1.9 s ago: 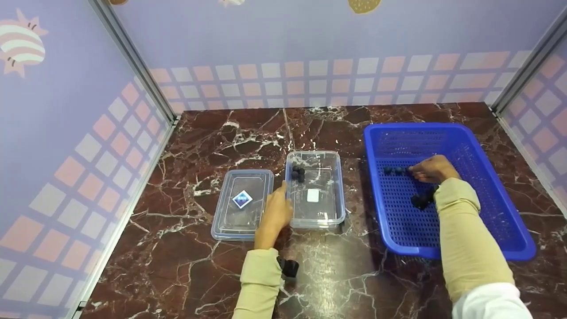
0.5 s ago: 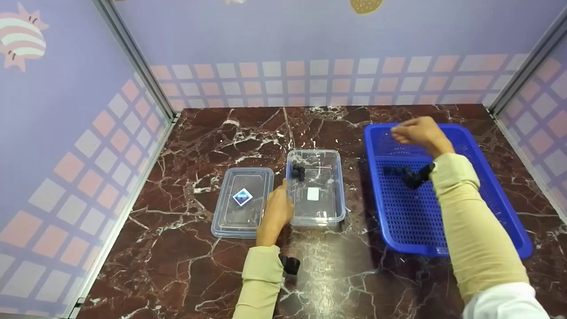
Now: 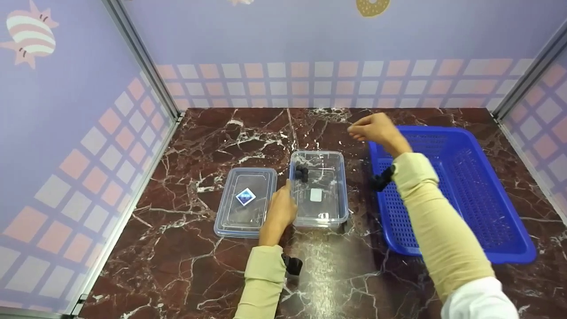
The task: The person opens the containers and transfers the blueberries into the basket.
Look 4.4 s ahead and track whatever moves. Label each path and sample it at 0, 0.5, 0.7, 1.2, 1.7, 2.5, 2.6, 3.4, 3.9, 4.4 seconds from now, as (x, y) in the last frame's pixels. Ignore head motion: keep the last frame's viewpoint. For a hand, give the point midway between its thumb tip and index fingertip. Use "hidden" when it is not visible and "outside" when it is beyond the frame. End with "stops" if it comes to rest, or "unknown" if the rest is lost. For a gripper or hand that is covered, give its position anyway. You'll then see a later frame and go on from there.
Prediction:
dark blueberry: (305, 178) (305, 178) (305, 178) (305, 178) (305, 177) (305, 177) (306, 176) (326, 146) (363, 130) (404, 151)
right hand: (346, 127) (319, 149) (310, 159) (305, 172) (305, 172) (306, 174) (307, 171) (323, 143) (360, 128) (401, 147)

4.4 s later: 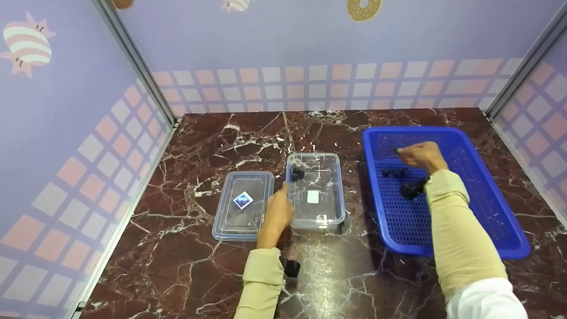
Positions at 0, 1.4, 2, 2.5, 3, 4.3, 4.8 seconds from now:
dark blueberry: (398, 152) hidden hidden (413, 172) stops

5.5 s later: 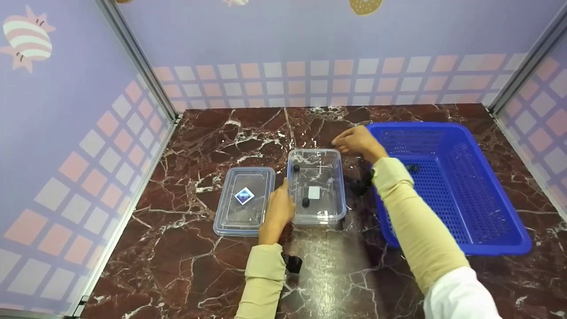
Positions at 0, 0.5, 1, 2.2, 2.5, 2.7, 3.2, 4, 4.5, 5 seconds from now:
dark blueberry: (334, 144) (360, 134) (387, 151) (389, 178) stops
right hand: (330, 140) (358, 129) (383, 147) (390, 175) (390, 175) (393, 170) (364, 133) (312, 168) (308, 187) (308, 193)

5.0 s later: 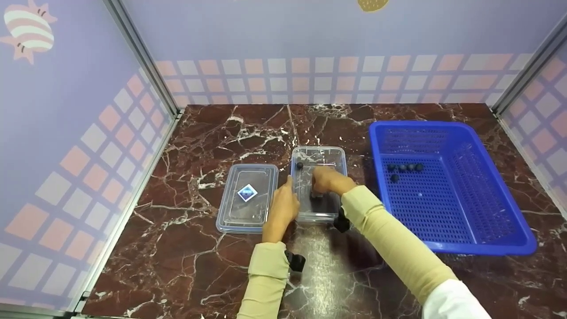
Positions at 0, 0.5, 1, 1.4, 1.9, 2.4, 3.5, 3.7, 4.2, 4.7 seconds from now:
dark blueberry: (315, 193) (311, 187) (321, 166) (344, 152) (380, 142) (403, 166) (406, 179) stops
right hand: (312, 191) (308, 185) (319, 162) (343, 149) (379, 139) (401, 162) (404, 172) (403, 172) (404, 155) (364, 134)

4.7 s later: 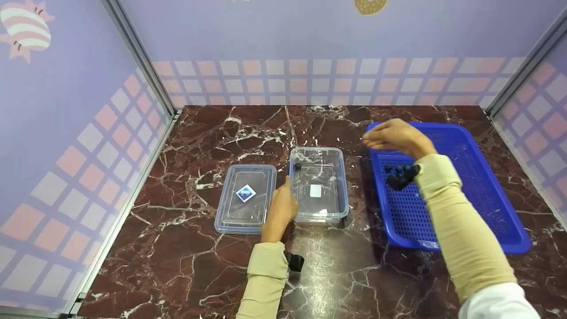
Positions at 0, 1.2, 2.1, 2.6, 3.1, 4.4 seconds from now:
dark blueberry: (298, 166) (298, 166) (299, 165) (307, 152) (332, 145) (417, 179)
right hand: (362, 135) (301, 163) (297, 163) (307, 148) (328, 141) (412, 174)

